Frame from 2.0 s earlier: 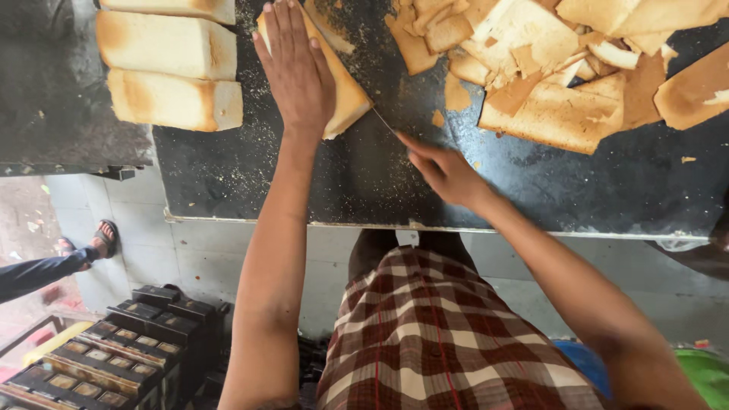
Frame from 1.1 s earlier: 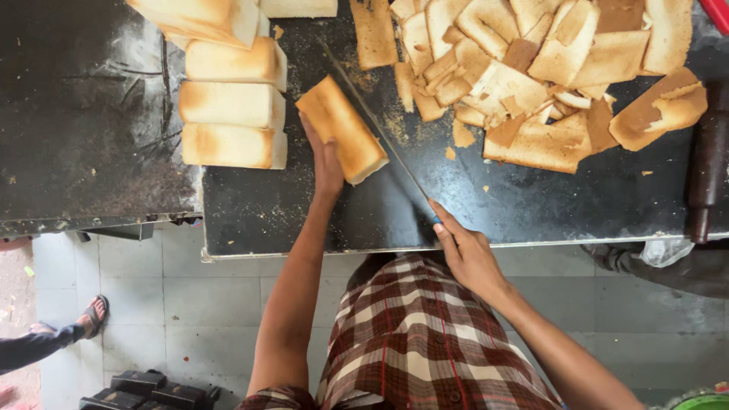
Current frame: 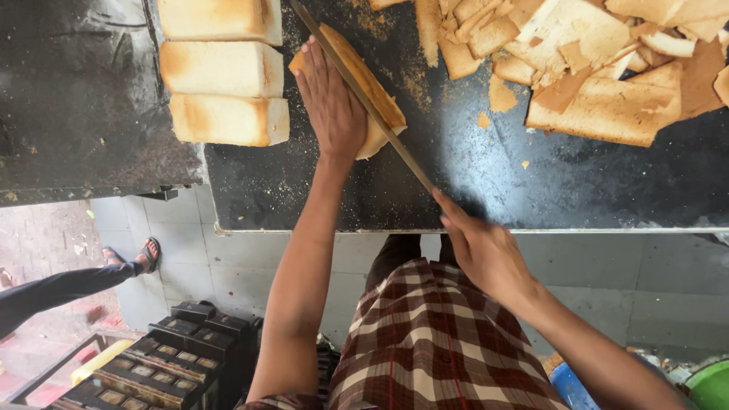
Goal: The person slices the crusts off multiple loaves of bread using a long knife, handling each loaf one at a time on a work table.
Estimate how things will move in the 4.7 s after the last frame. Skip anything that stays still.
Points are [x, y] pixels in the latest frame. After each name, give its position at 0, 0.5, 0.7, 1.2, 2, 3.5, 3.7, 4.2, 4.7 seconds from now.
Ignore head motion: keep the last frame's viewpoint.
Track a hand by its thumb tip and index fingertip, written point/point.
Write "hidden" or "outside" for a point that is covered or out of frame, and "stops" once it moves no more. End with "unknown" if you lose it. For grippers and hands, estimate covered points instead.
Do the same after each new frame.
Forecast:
long knife with blue handle: [370, 108] [377, 112] [391, 130] [398, 135] [395, 132] [460, 61] [505, 101] [390, 129] [360, 123]
bread loaf: [346, 93] [347, 96] [347, 95] [346, 98] [344, 99] [346, 99] [356, 103] [366, 83] [361, 76]
left hand: [343, 81]/[327, 41] [342, 86]/[325, 47] [342, 79]/[323, 44] [339, 78]/[320, 44] [342, 79]/[323, 45] [364, 91]/[307, 70] [348, 107]/[312, 88] [353, 92]/[324, 66] [341, 86]/[322, 56]
right hand: [451, 225]/[442, 184] [434, 197]/[429, 163] [445, 208]/[439, 175] [450, 201]/[442, 170] [436, 182]/[424, 154] [523, 159]/[515, 133] [545, 182]/[543, 153] [454, 219]/[447, 192] [416, 227]/[411, 198]

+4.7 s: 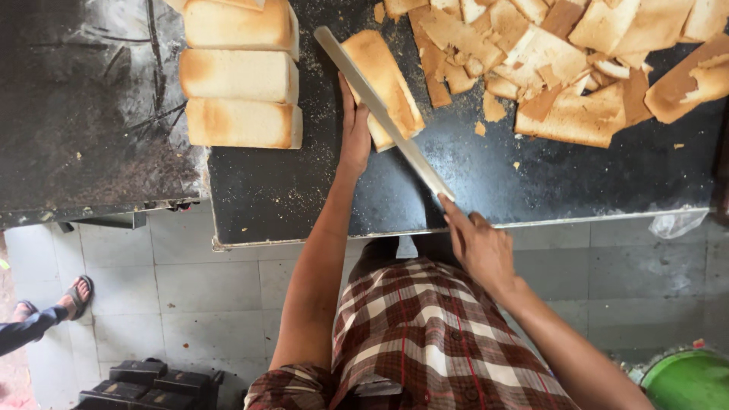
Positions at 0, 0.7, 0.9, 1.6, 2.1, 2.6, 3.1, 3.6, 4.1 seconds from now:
long knife with blue handle: [390, 128] [387, 103] [391, 102] [402, 108] [425, 98] [417, 99] [414, 66] [424, 48] [430, 49]
left hand: [364, 98]/[343, 73] [364, 96]/[340, 73] [365, 97]/[341, 74] [363, 99]/[339, 75] [370, 95]/[334, 74] [377, 99]/[358, 69] stops
right hand: [448, 223]/[443, 194] [441, 191]/[435, 165] [448, 192]/[442, 166] [464, 172]/[454, 147] [499, 172]/[491, 149] [488, 176]/[480, 154] [470, 133]/[462, 114] [468, 111]/[460, 91] [486, 106]/[477, 83]

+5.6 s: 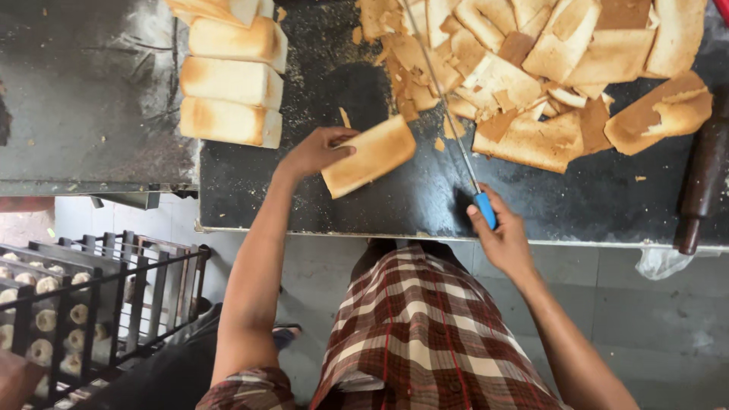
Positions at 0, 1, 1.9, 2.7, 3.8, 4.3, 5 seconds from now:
long knife with blue handle: [444, 102] [409, 164] [435, 185] [403, 63] outside outside [634, 5]
bread loaf: [369, 156] [358, 158] [365, 157] [207, 46] [128, 29] stops
square bread end slice: hidden [429, 122] [429, 122] [429, 122] [429, 6] [503, 40] [608, 90]
left hand: [354, 151]/[356, 135] [390, 141]/[376, 120] [400, 142]/[384, 114] [181, 41]/[169, 55] [422, 15]/outside [404, 92]/[412, 60] [402, 121]/[403, 92]
right hand: [471, 209]/[479, 183] [461, 253]/[456, 220] [483, 263]/[478, 231] [459, 146]/[459, 111] [399, 106]/[417, 75] [440, 120]/[463, 92] [495, 116]/[496, 114]

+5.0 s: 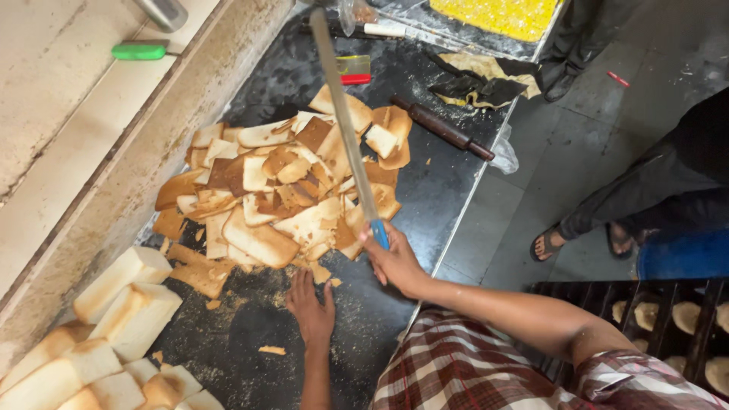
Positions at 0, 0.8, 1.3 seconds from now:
long knife with blue handle: [347, 131] [524, 159] [614, 113]
left hand: [328, 284]/[308, 270] [337, 267]/[321, 257] [345, 244]/[327, 235]
right hand: [363, 235]/[363, 230] [454, 218]/[451, 249] [487, 217]/[480, 250]

